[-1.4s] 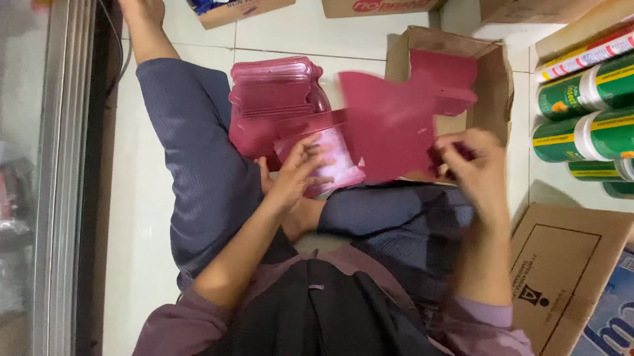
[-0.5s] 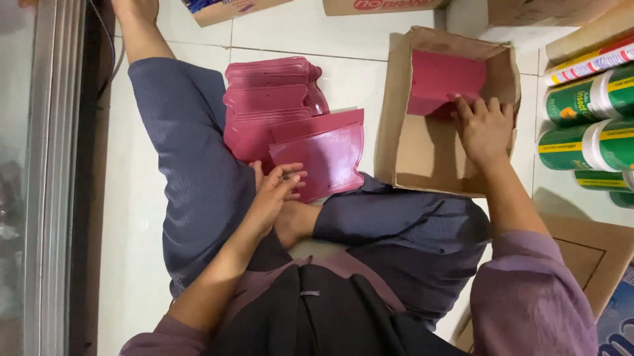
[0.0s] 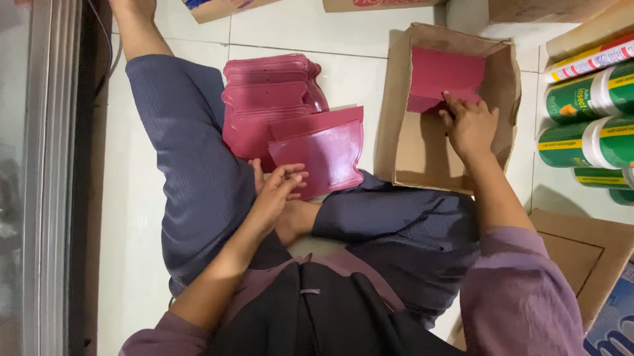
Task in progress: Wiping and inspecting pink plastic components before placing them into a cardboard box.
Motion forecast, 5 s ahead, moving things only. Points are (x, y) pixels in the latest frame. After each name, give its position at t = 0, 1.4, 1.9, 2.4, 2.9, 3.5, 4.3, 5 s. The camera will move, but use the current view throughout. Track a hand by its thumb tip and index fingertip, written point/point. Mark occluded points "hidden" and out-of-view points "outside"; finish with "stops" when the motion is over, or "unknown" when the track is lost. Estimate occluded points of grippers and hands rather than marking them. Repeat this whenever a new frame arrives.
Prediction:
pink plastic panel: (321, 160) (320, 135) (346, 151) (325, 172) (339, 161) (332, 170) (338, 172) (331, 173)
dark red cloth: (451, 111) (409, 171) (406, 178) (407, 172) (334, 133) (425, 133) (331, 131) (294, 141)
left hand: (298, 175)/(301, 164) (289, 131)/(292, 121) (300, 158)/(297, 138) (295, 159)/(304, 154) (307, 166)/(292, 156) (296, 161)/(260, 158) (300, 166)/(255, 163) (281, 151)/(248, 158)
right hand: (442, 112)/(446, 96) (426, 149)/(418, 145) (374, 172)/(385, 160) (382, 166)/(395, 148) (310, 170)/(330, 129) (430, 134)/(431, 105) (318, 164)/(326, 127) (295, 176)/(286, 145)

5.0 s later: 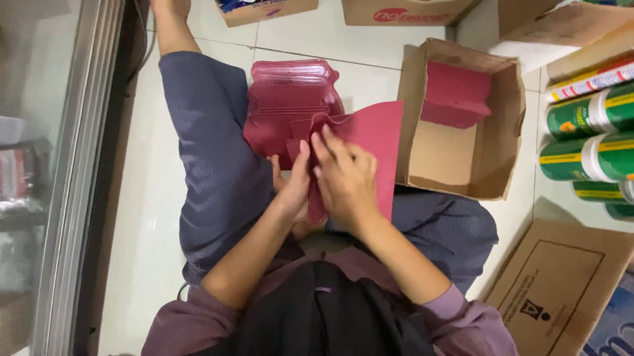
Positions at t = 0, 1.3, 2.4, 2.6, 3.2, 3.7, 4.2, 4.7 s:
pink plastic panel: (357, 163) (334, 131) (333, 146) (335, 153) (358, 174) (365, 185) (341, 136) (321, 120)
dark red cloth: (321, 133) (325, 180) (331, 148) (374, 120) (333, 128) (322, 132) (313, 166) (319, 177)
left hand: (310, 140)/(272, 150) (285, 117)/(312, 121) (311, 148)/(287, 136) (315, 154)/(291, 143) (317, 169)/(284, 158) (322, 170)/(291, 158) (294, 128)/(280, 147) (279, 117)/(327, 128)
right hand: (318, 168)/(314, 137) (347, 190)/(340, 171) (329, 171)/(333, 137) (348, 146)/(373, 112) (307, 164)/(305, 134) (319, 156)/(308, 130) (313, 184)/(302, 162) (322, 200)/(310, 183)

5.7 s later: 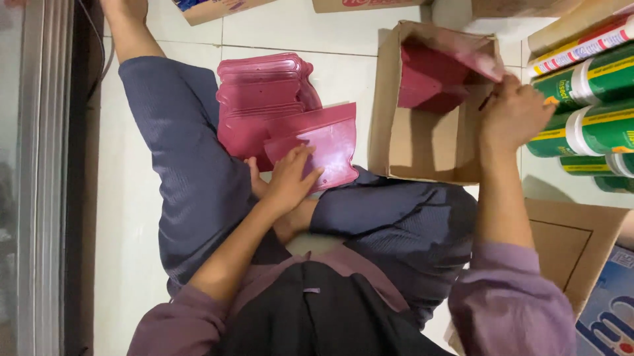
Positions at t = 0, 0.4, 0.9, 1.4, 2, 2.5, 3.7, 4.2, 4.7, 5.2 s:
pink plastic panel: (468, 53) (438, 72) (437, 74) (435, 71) (431, 81) stops
pink plastic panel: (317, 155) (317, 155) (317, 155) (317, 155) (317, 157) (321, 146) (324, 164) (331, 174) (336, 172) (336, 170)
dark red cloth: (490, 99) (457, 106) (423, 114) (422, 108) (394, 171) (393, 175) (322, 130) (337, 111) (349, 116) (288, 147)
left hand: (320, 168)/(314, 147) (318, 166)/(313, 147) (315, 165)/(311, 147) (317, 163)/(301, 126) (315, 191)/(326, 149) (330, 174)/(333, 160) (295, 164)/(255, 153) (300, 172)/(308, 157) (309, 168)/(300, 153) (277, 177)/(269, 159)
right hand: (503, 89)/(508, 83) (449, 105)/(450, 87) (428, 102)/(430, 93) (431, 99)/(435, 81) (408, 158)/(404, 148) (406, 161)/(402, 152) (311, 161)/(311, 122) (327, 142)/(327, 105) (340, 161)/(333, 112) (298, 183)/(269, 153)

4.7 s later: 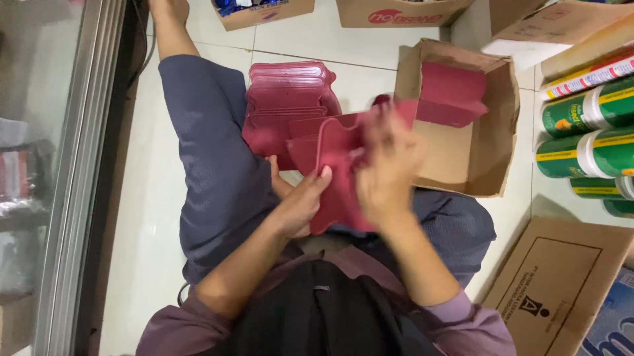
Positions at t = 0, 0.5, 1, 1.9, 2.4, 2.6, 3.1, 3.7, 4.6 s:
pink plastic panel: (359, 168) (358, 167) (352, 169) (358, 149) (339, 134) (347, 132) (315, 122) (297, 201) (346, 182)
dark red cloth: (377, 114) (318, 139) (389, 117) (327, 148) (386, 142) (331, 174) (394, 174) (368, 202) (333, 133)
left hand: (332, 163)/(321, 151) (301, 170)/(291, 155) (309, 166)/(264, 159) (297, 142)/(310, 134) (308, 135)/(334, 129) (305, 130)/(329, 124) (272, 122)/(295, 115) (285, 150)/(300, 143) (319, 165)/(280, 157)
right hand: (366, 155)/(363, 109) (323, 175)/(301, 143) (356, 149)/(370, 115) (337, 185)/(318, 151) (379, 161)/(380, 136) (314, 202)/(327, 175) (400, 167)/(398, 156) (365, 218)/(355, 204) (320, 161)/(313, 135)

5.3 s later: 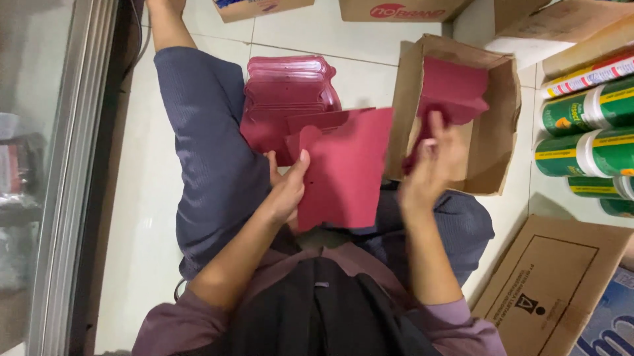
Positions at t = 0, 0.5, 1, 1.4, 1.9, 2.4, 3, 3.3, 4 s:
pink plastic panel: (343, 172) (345, 158) (327, 139) (313, 121) (336, 121) (495, 96) (464, 80) (455, 84) (458, 83)
dark red cloth: (426, 136) (343, 143) (375, 155) (342, 171) (410, 151) (461, 136) (449, 127) stops
left hand: (303, 157)/(263, 156) (300, 135)/(298, 139) (276, 126)/(322, 125) (256, 112)/(299, 109) (352, 149)/(329, 115) (346, 187)/(350, 166) (330, 185)/(333, 166) (330, 188)/(332, 172) (324, 178)/(321, 156)
right hand: (432, 142)/(431, 121) (332, 168)/(332, 140) (366, 167)/(369, 141) (343, 188)/(336, 168) (347, 194)/(351, 170) (474, 120)/(470, 123) (449, 112)/(473, 94) (448, 113)/(460, 97) (456, 112)/(462, 100)

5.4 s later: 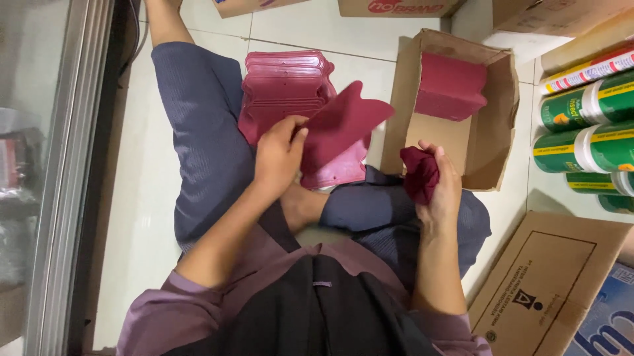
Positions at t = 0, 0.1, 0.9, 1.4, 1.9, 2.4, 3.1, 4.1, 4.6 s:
pink plastic panel: (339, 127) (342, 133) (332, 150) (346, 156) (348, 166) (346, 170) (353, 171) (344, 135) (329, 117)
dark red cloth: (419, 174) (429, 171) (328, 203) (330, 149) (368, 122) (412, 121) (326, 139) (330, 148) (351, 152)
left hand: (306, 129)/(309, 120) (305, 131)/(306, 121) (314, 131)/(271, 139) (314, 136)/(317, 136) (326, 153)/(268, 147) (309, 155)/(310, 152) (318, 151)/(271, 149) (293, 132)/(288, 130) (279, 121)/(297, 121)
right hand: (445, 148)/(427, 143) (456, 145)/(436, 140) (318, 217)/(311, 184) (332, 167)/(337, 141) (355, 145)/(363, 113) (418, 117)/(415, 97) (321, 158)/(315, 134) (333, 162)/(331, 157) (345, 173)/(344, 150)

